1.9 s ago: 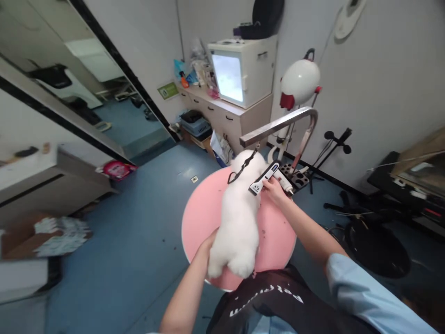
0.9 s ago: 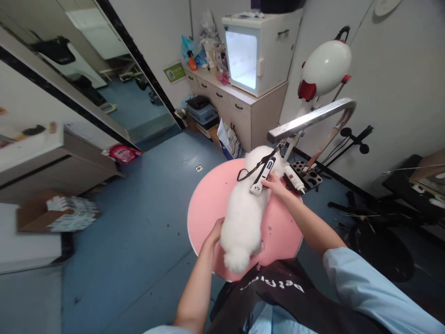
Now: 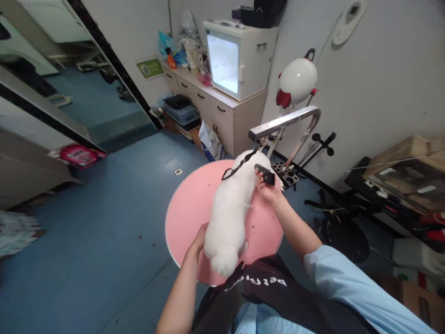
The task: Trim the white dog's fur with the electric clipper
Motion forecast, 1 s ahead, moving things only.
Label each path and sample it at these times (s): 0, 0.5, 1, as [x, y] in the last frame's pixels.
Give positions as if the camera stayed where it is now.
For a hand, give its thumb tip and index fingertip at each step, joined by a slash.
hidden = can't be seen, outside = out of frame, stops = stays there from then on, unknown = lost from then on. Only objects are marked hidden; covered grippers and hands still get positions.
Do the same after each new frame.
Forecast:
black and silver electric clipper: [266, 173] [248, 182] [248, 169]
right hand: [266, 172]/[258, 171] [241, 188]/[246, 183] [243, 176]/[249, 170]

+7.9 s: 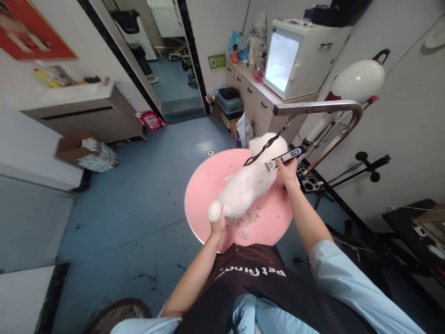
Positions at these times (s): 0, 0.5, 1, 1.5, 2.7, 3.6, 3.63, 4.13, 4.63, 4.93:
black and silver electric clipper: [284, 159] [270, 150] [268, 147] [255, 156] [241, 168] [247, 180] [250, 178] [249, 180] [265, 175] [253, 186]
left hand: [222, 203]/[223, 201] [220, 207]/[225, 211] [216, 207]/[222, 209] [216, 208]/[221, 208] [214, 203]/[216, 202] stops
right hand: [275, 160]/[282, 158] [262, 155]/[269, 151] [257, 152]/[264, 150] [245, 159]/[253, 158] [233, 172]/[239, 172] [241, 181]/[247, 176] [243, 180]/[249, 175] [239, 186]/[245, 179] [260, 174]/[265, 170] [245, 188]/[252, 183]

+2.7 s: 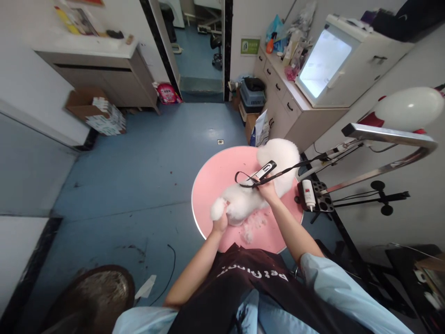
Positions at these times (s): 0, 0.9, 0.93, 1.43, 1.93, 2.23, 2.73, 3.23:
black and silver electric clipper: [261, 173] [266, 186] [271, 185] [269, 187] [285, 186] [271, 194] [279, 193] [267, 201]
right hand: [253, 175]/[259, 176] [261, 187]/[267, 182] [263, 186]/[269, 181] [257, 191]/[263, 185] [281, 184]/[286, 181] [264, 196]/[270, 190] [275, 192]/[281, 188] [257, 203]/[261, 199]

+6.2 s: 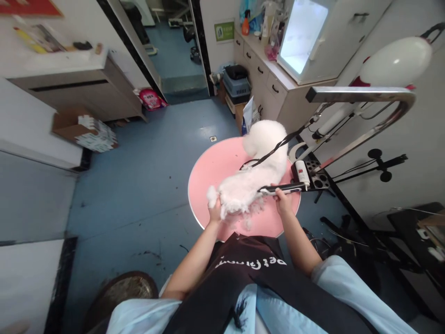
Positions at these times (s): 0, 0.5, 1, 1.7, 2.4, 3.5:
black and silver electric clipper: [281, 188] [277, 188] [273, 198] [270, 194] [253, 198] [241, 200]
right hand: [275, 187]/[276, 186] [269, 187]/[270, 187] [266, 197]/[265, 195] [256, 197]/[259, 194] [241, 203]/[246, 198] [230, 208]/[236, 198]

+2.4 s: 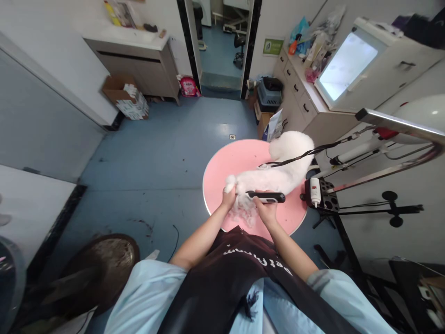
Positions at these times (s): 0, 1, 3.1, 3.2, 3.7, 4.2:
black and silver electric clipper: [266, 196] [255, 194] [277, 199] [286, 196] [306, 174] [298, 169]
fluffy white dog: [272, 177] [273, 176] [269, 179] [270, 178] [265, 176] [263, 172]
left hand: [237, 182]/[236, 188] [238, 182]/[236, 188] [230, 185]/[229, 185] [231, 184]/[229, 182] [285, 174]/[285, 175] [278, 168]/[278, 166]
right hand: [255, 196]/[259, 194] [244, 198]/[250, 191] [276, 201]/[275, 197] [284, 197]/[283, 195] [298, 172]/[301, 173] [292, 170]/[296, 166]

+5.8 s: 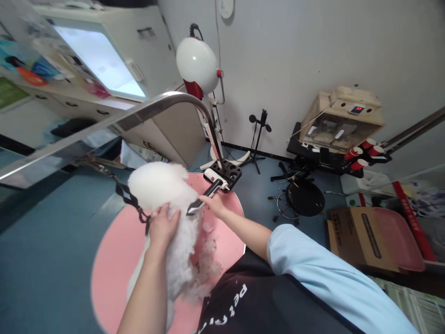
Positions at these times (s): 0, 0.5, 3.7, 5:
black and silver electric clipper: [204, 197] [203, 208] [210, 220] [203, 241]
left hand: [176, 210]/[167, 205] [178, 212]/[171, 205] [184, 222]/[171, 211] [184, 232]/[170, 224]
right hand: [196, 198]/[201, 201] [196, 212]/[201, 213] [200, 220]/[207, 225] [192, 247]/[194, 244]

